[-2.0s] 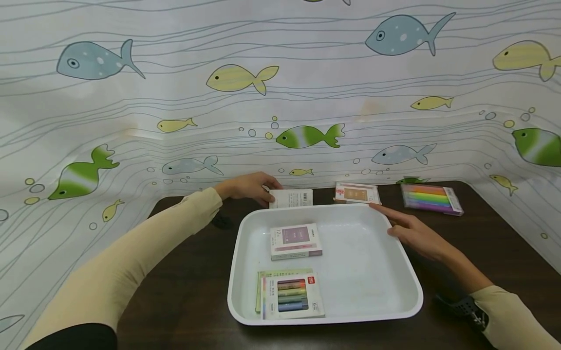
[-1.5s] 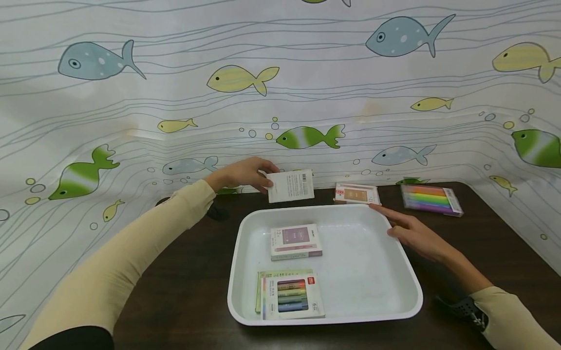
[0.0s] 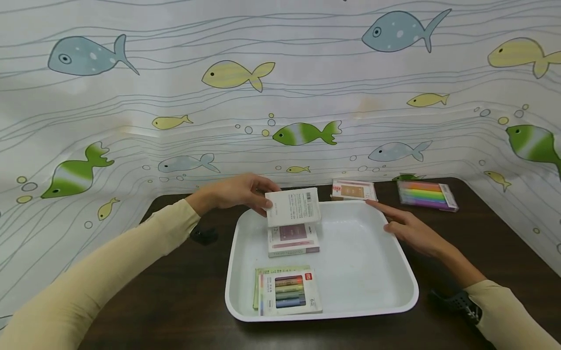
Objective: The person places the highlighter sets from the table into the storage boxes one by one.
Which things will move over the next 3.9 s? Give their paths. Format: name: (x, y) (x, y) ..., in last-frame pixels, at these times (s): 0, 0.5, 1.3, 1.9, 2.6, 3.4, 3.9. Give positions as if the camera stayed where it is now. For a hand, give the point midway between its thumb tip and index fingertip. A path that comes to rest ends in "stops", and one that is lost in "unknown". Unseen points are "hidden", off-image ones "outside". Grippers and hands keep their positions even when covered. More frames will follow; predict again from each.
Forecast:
white highlighter box with barcode: (293, 206) (289, 221) (290, 238) (292, 251) stops
left hand: (272, 202) (269, 214) (270, 231) (256, 209) (236, 211) (239, 217) (239, 219)

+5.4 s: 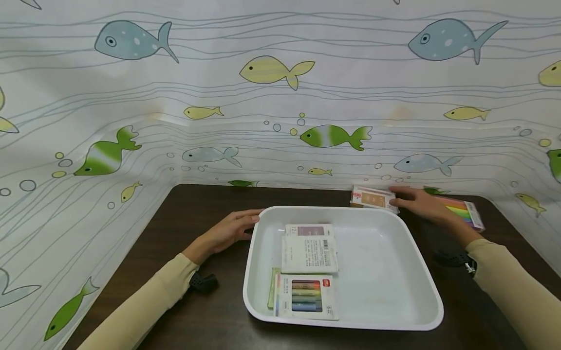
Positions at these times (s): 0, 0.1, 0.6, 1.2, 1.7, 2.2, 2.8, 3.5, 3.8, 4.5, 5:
white highlighter box with brown label: (374, 198) (374, 199) (374, 199) (375, 198) (376, 199) (377, 198) (383, 187) (376, 193) (373, 206) (374, 252) (378, 277)
right hand: (388, 194) (386, 196) (386, 200) (390, 198) (393, 196) (396, 194) (403, 185) (397, 188) (391, 199) (394, 238) (399, 261)

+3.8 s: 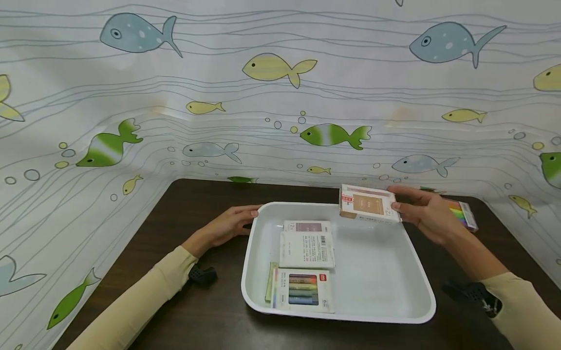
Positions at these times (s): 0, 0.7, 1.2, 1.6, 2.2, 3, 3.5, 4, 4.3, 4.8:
white highlighter box with brown label: (370, 204) (369, 249) (373, 274) (372, 288) (366, 290) stops
right hand: (388, 197) (389, 235) (394, 258) (395, 272) (412, 256) (428, 239) (432, 229) (437, 225) (443, 217) (452, 209)

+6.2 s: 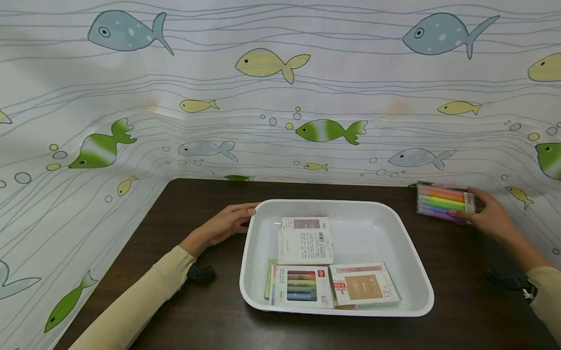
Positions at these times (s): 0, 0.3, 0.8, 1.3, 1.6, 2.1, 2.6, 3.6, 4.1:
clear pack of rainbow highlighters: (445, 204) (446, 206) (439, 204) (439, 195) (429, 192) (406, 200) (385, 213) (362, 234) (358, 237)
right hand: (463, 199) (467, 200) (466, 197) (467, 185) (452, 182) (427, 189) (405, 199) (379, 217) (376, 219)

